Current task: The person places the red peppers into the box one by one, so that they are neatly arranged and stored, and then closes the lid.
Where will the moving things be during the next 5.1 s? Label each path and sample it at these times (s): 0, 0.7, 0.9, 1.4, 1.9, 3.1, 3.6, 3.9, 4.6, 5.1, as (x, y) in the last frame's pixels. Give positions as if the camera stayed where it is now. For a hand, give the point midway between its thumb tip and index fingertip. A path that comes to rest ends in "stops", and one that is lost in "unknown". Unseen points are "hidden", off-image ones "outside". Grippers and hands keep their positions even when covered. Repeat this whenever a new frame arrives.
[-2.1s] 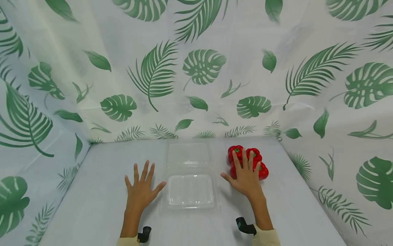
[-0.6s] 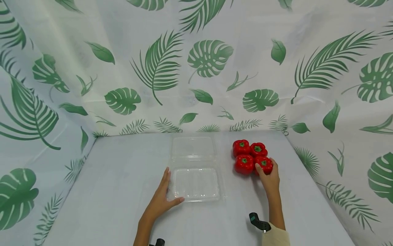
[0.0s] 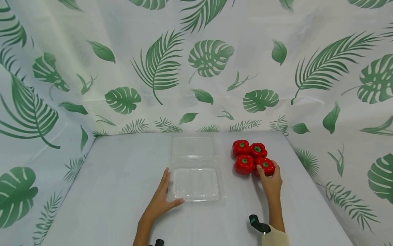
red bell pepper: (265, 167) (264, 168) (267, 169) (273, 161) (242, 152) (199, 165) (187, 170) stops
right hand: (272, 162) (269, 164) (272, 164) (279, 159) (249, 152) (205, 165) (192, 169) stops

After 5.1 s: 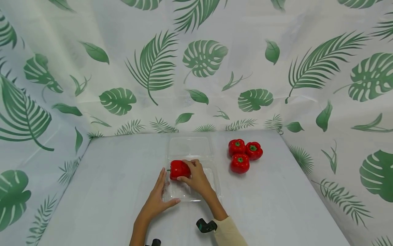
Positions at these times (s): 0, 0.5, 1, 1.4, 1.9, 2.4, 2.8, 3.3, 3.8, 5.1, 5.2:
red bell pepper: (240, 163) (240, 163) (240, 163) (240, 163) (240, 163) (240, 163) (240, 163) (241, 163) (241, 164) (233, 161) (231, 161)
right hand: (187, 169) (187, 169) (187, 169) (188, 169) (197, 162) (227, 150) (249, 156) (247, 162) (246, 163) (237, 161) (237, 162)

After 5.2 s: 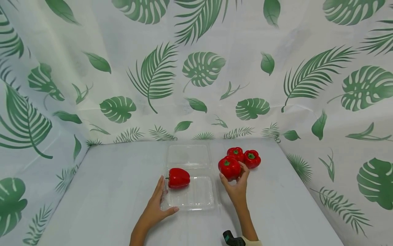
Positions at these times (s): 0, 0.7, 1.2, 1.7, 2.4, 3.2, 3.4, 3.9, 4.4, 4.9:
red bell pepper: (230, 167) (218, 169) (209, 170) (204, 173) (202, 176) stops
right hand: (235, 169) (226, 168) (215, 169) (210, 172) (207, 175) (205, 176) stops

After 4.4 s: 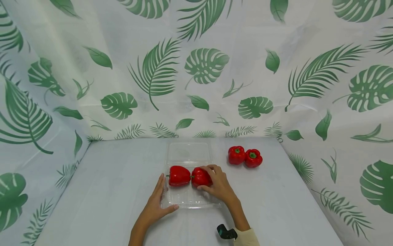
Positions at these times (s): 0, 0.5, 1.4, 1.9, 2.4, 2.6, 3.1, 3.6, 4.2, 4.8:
right hand: (206, 177) (206, 177) (207, 177) (211, 172) (234, 166) (246, 164) (258, 159) (258, 158) (261, 158) (263, 162)

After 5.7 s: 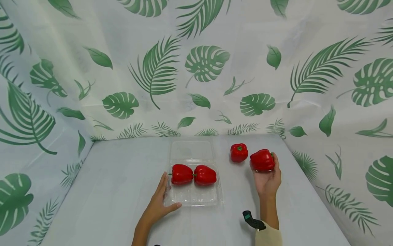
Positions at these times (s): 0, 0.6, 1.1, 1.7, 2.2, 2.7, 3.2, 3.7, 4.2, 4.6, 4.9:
red bell pepper: (262, 161) (241, 162) (227, 166) (207, 175) (202, 177) (188, 185) (183, 190) stops
right hand: (278, 156) (253, 156) (239, 158) (218, 171) (213, 173) (197, 182) (188, 187) (187, 188) (187, 188) (188, 189) (187, 192)

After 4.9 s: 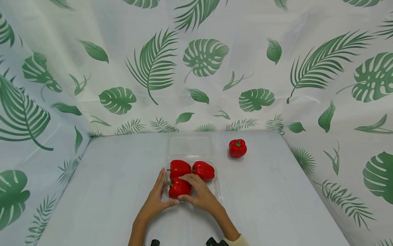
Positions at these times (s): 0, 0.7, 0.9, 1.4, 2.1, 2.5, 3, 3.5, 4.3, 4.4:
right hand: (185, 188) (187, 186) (186, 185) (189, 186) (189, 187) (189, 185) (190, 186) (192, 185) (228, 159) (232, 157)

